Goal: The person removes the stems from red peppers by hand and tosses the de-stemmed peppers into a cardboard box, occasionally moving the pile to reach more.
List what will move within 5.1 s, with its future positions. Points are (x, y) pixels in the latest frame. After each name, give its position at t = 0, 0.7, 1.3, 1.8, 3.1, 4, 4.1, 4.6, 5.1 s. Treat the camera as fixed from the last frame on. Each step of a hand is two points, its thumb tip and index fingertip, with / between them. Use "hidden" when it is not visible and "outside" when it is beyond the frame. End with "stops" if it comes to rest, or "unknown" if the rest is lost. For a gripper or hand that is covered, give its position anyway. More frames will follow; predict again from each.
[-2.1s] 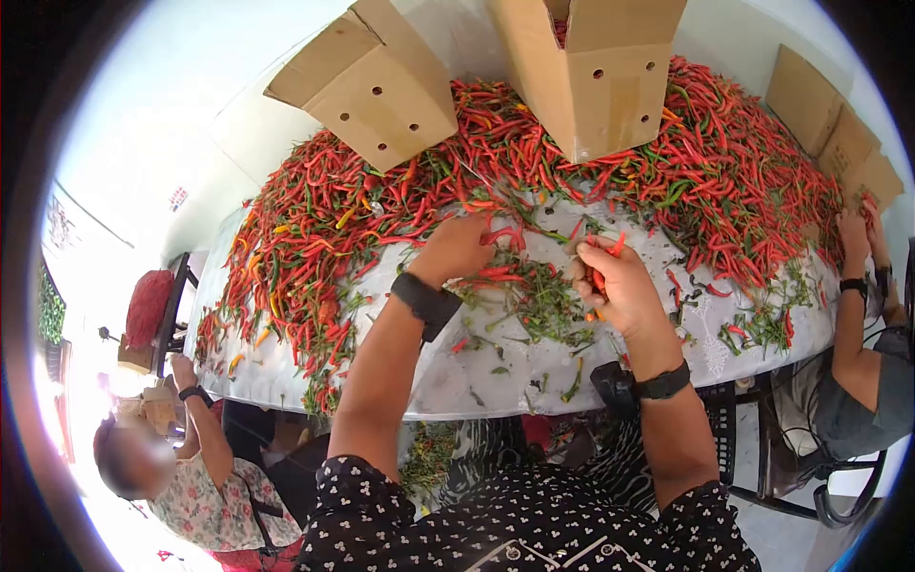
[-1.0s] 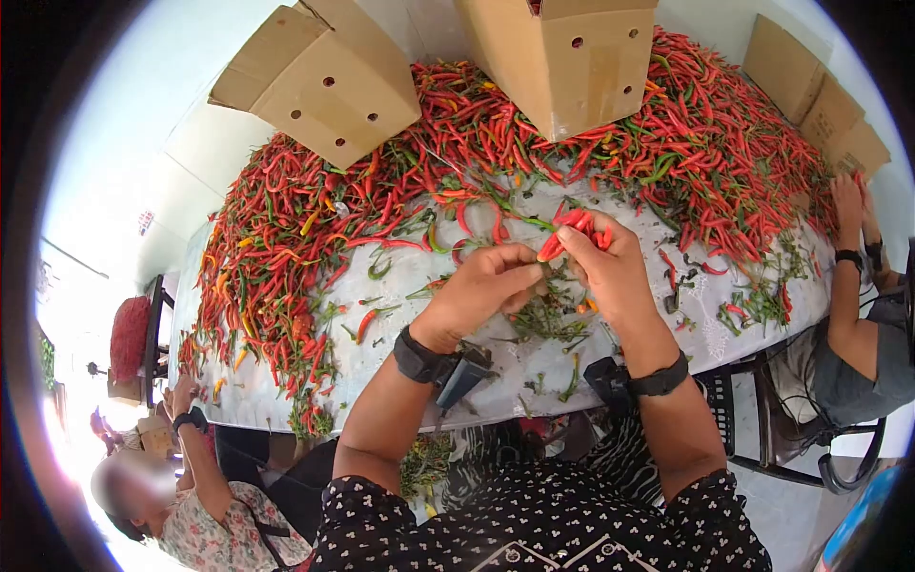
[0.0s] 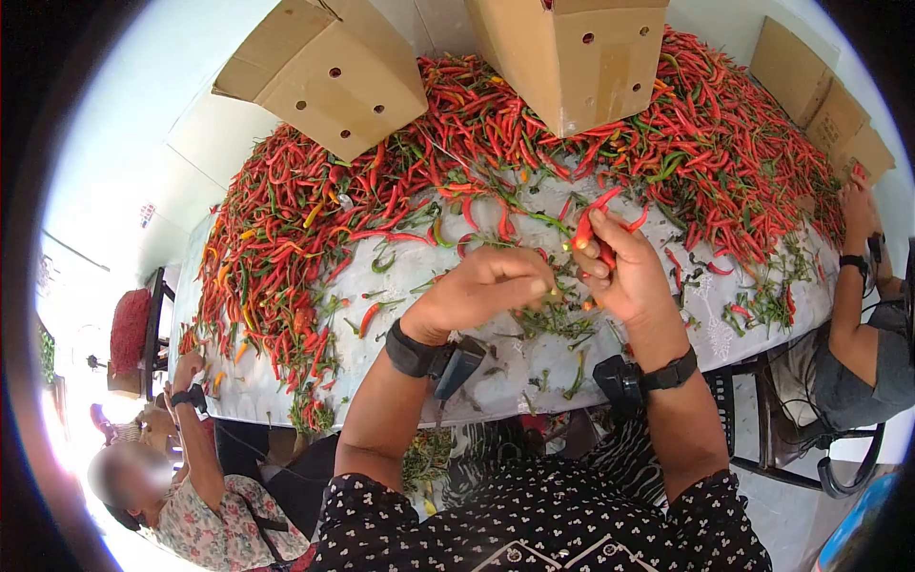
bunch of red peppers: (599, 232) (585, 242) (583, 242) (603, 250) (596, 248) (602, 252) (603, 253) (616, 239) (609, 243)
long red pepper: hidden hidden hidden (493, 252) (534, 238) (560, 245) (561, 246) (599, 224) (600, 237)
left hand: (542, 287)/(557, 285) (531, 266)/(535, 268) (536, 263)/(532, 262) (502, 266)/(501, 247) (511, 237)/(527, 229) (531, 267)/(531, 278) (530, 272)/(533, 277) (472, 259)/(467, 245) (476, 285)/(472, 268)
right hand: (600, 212)/(587, 221) (578, 225)/(571, 238) (576, 224)/(571, 239) (610, 217)/(607, 238) (567, 232)/(562, 233) (581, 227)/(571, 229) (587, 224)/(574, 226) (625, 196)/(616, 214) (621, 200)/(611, 219)

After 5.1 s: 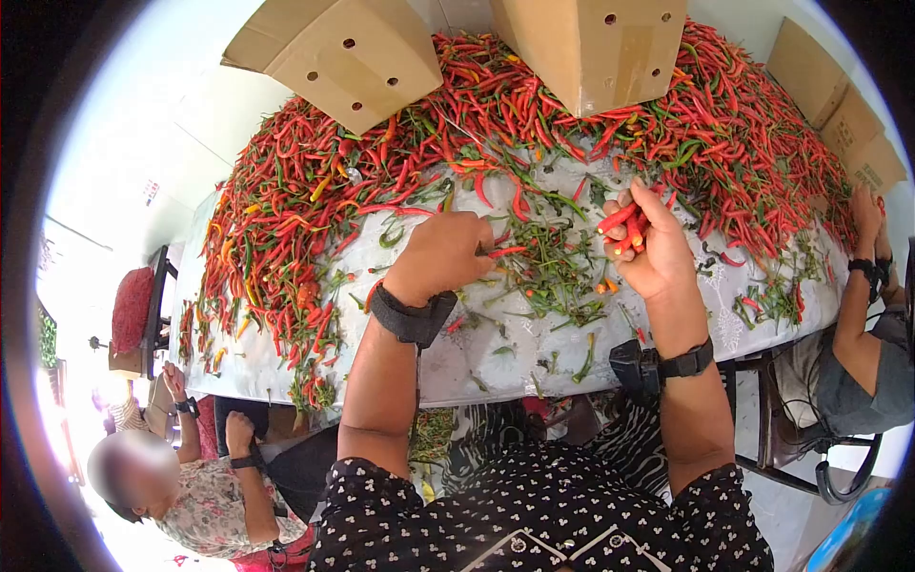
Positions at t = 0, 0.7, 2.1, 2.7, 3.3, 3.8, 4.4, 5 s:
bunch of red peppers: (626, 225) (584, 253) (601, 250) (577, 263) (574, 261) (600, 244) outside hidden
red pepper: (503, 252) (565, 223) hidden hidden hidden hidden hidden hidden
curved red pepper: hidden hidden (497, 236) (526, 205) (568, 233) (599, 206) hidden hidden
left hand: (487, 262)/(483, 245) (539, 247)/(539, 252) (487, 242)/(487, 225) (513, 214)/(516, 212) (536, 228)/(533, 223) (525, 213)/(532, 217) (519, 210)/(519, 217) (495, 257)/(486, 244)
right hand: (639, 181)/(629, 200) (569, 226)/(562, 230) (599, 202)/(594, 218) (562, 228)/(557, 239) (563, 244)/(563, 239) (590, 216)/(582, 217) unknown

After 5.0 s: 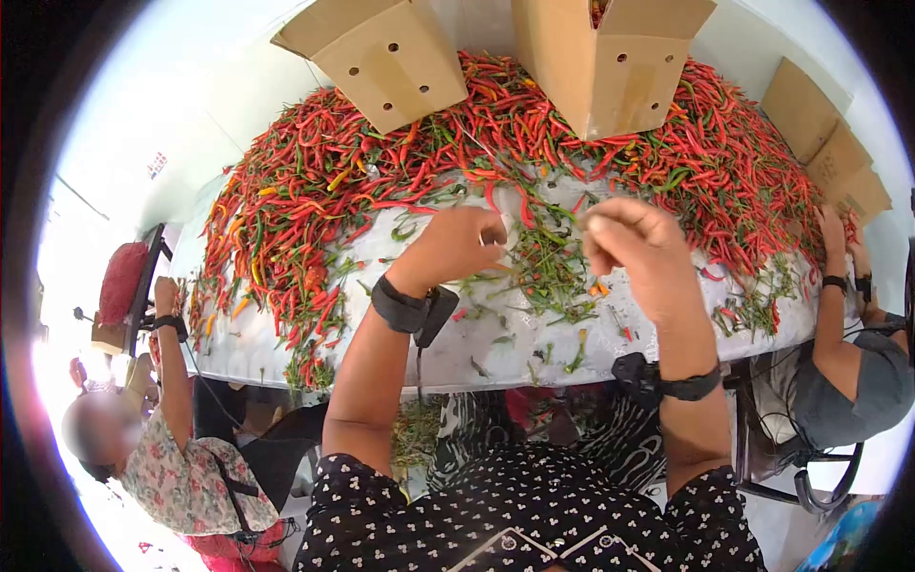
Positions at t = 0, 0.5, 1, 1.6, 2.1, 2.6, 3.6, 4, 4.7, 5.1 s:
orange pepper: hidden (529, 218) (562, 225) (565, 236) (583, 224) (604, 224) (622, 219) (604, 224) (610, 218) (653, 220)
small orange-red pepper: hidden hidden hidden hidden hidden hidden (542, 204) (584, 216) (577, 216) (653, 213)
left hand: (505, 252)/(497, 240) (519, 238)/(515, 233) (538, 244)/(538, 247) (535, 251)/(534, 248) (522, 257)/(529, 255) (468, 265)/(464, 256) (533, 214)/(532, 204) (569, 221)/(569, 212) (562, 242)/(557, 240) (553, 248)/(551, 241)
right hand: (595, 220)/(584, 224) (570, 226)/(562, 226) (559, 240)/(558, 235) (556, 246)/(553, 236) (574, 232)/(562, 235) (575, 227)/(570, 233) (594, 219)/(585, 225) (572, 236)/(568, 236) (581, 223)/(576, 227) (662, 229)/(653, 232)

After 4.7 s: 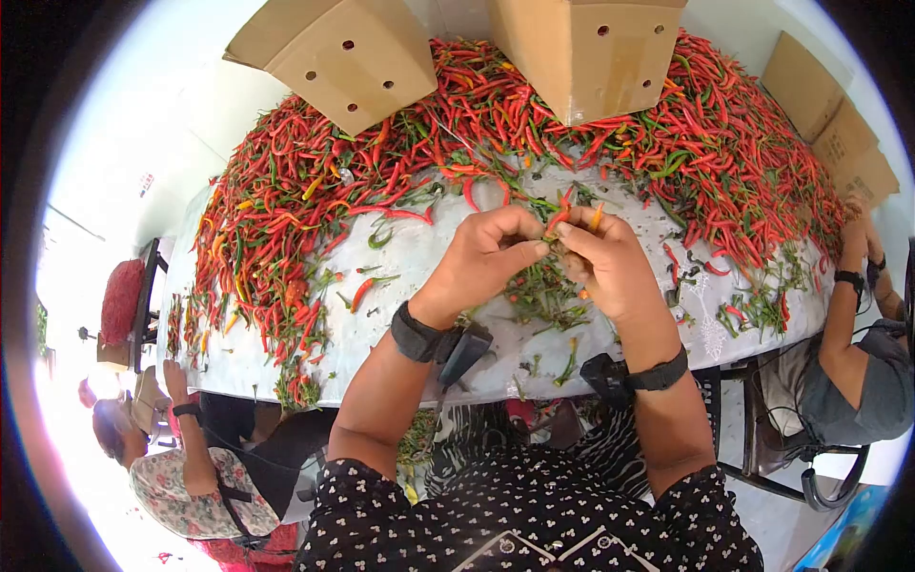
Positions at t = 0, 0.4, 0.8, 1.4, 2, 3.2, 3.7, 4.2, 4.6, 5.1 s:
orange pepper: (596, 219) (644, 224) hidden hidden hidden hidden hidden hidden hidden hidden
small orange-red pepper: (558, 217) (645, 215) hidden hidden hidden hidden hidden hidden hidden hidden
olive green pepper: hidden hidden hidden hidden hidden (565, 246) (609, 233) (618, 256) hidden hidden
green pepper: hidden hidden hidden hidden hidden (564, 213) (564, 213) (570, 212) (586, 238) (591, 235)
pile of green pepper stems: (543, 290) (543, 290) (543, 290) (517, 285) (383, 336) stops
left hand: (542, 248)/(536, 246) (528, 258)/(526, 250) (540, 266)/(544, 248) (547, 345)/(553, 329) (475, 297)/(476, 283) (560, 234)/(552, 246) (546, 229)/(549, 214) (545, 228)/(537, 218) (570, 259)/(560, 242) (564, 254)/(558, 249)
right hand: (562, 227)/(557, 230) (655, 234)/(645, 237) (761, 388)/(766, 400) (650, 288)/(660, 282) (590, 254)/(593, 267) (566, 260)/(567, 256) (623, 216)/(613, 227) (611, 218)/(603, 226) (588, 232)/(594, 235) (602, 224)/(610, 229)

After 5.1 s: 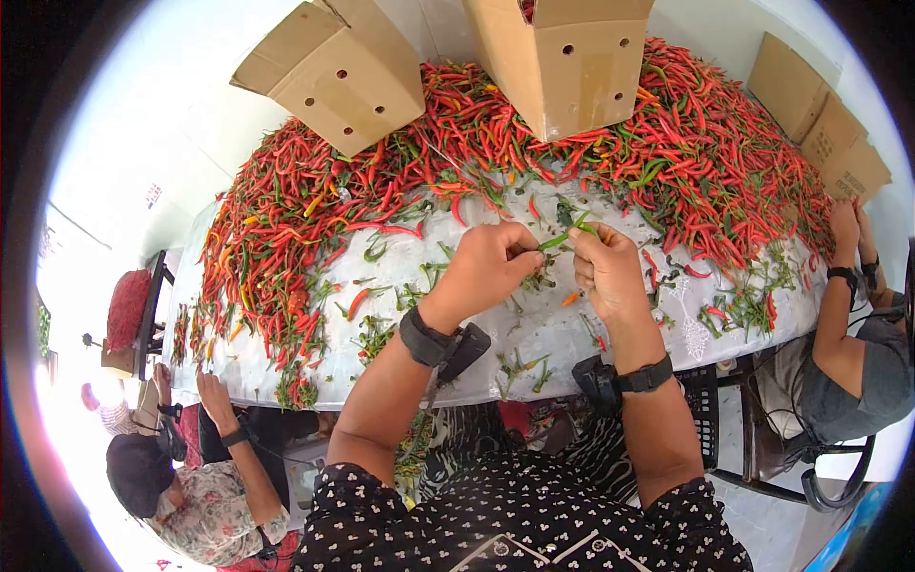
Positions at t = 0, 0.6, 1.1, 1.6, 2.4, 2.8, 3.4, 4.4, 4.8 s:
green pepper: (558, 240) (613, 238) (604, 248) (589, 256) (610, 250) (587, 263) (570, 278) (573, 258) (444, 135)
small red pepper: hidden hidden hidden hidden (517, 270) (516, 248) (539, 260) (575, 239) (576, 237)
left hand: (537, 260)/(532, 256) (534, 227)/(531, 220) (528, 226)/(531, 216) (546, 257)/(550, 236) (512, 255)/(510, 243) (512, 246)/(513, 239) (516, 265)/(517, 258) (578, 271)/(564, 231) (564, 269)/(561, 243)
right hand: (573, 231)/(581, 236) (616, 217)/(605, 225) (599, 221)/(597, 219) (566, 236)/(566, 233) (603, 219)/(600, 221) (591, 224)/(582, 230) (548, 246)/(550, 254) (592, 226)/(570, 228) (593, 225)/(571, 229)

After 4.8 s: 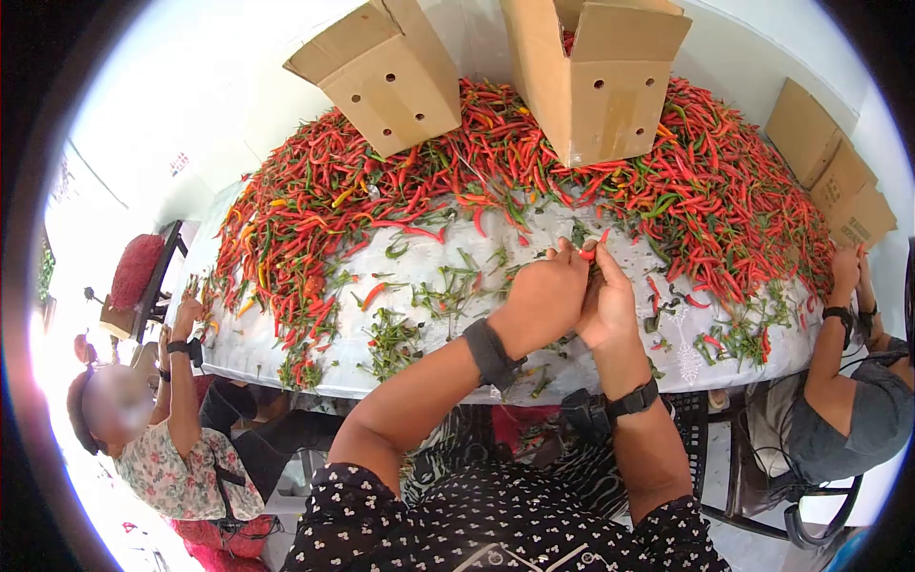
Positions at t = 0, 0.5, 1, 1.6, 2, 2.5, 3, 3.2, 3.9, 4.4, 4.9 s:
green pepper: (488, 150) (333, 9) hidden hidden hidden hidden hidden hidden hidden hidden hidden
small red pepper: (588, 255) (602, 254) (598, 254) (539, 300) (554, 274) (680, 301) (719, 325) (714, 322) (654, 283) (629, 266) (599, 264)
curved red pepper: hidden (418, 232) (418, 232) (461, 286) (535, 274) hidden hidden hidden hidden hidden hidden
handful of red peppers with stems: hidden hidden hidden hidden hidden hidden hidden hidden (515, 154) (505, 169) (501, 232)
left hand: (574, 283)/(573, 259) (350, 26)/(340, 17) (404, 203)/(404, 184) (447, 273)/(444, 274) (533, 272)/(528, 272) (603, 265)/(596, 248) (437, 348)/(431, 337) (407, 362)/(402, 348) (551, 174)/(540, 122) (523, 168)/(525, 132) (474, 207)/(474, 172)
right hand: (604, 245)/(584, 246) (616, 246)/(606, 249) (614, 242)/(602, 250) (537, 282)/(529, 282) (542, 284)/(534, 286) (673, 285)/(664, 282) (722, 307)/(719, 306) (718, 304)/(716, 303) (650, 267)/(648, 263) (625, 255)/(620, 252) (595, 251)/(591, 247)

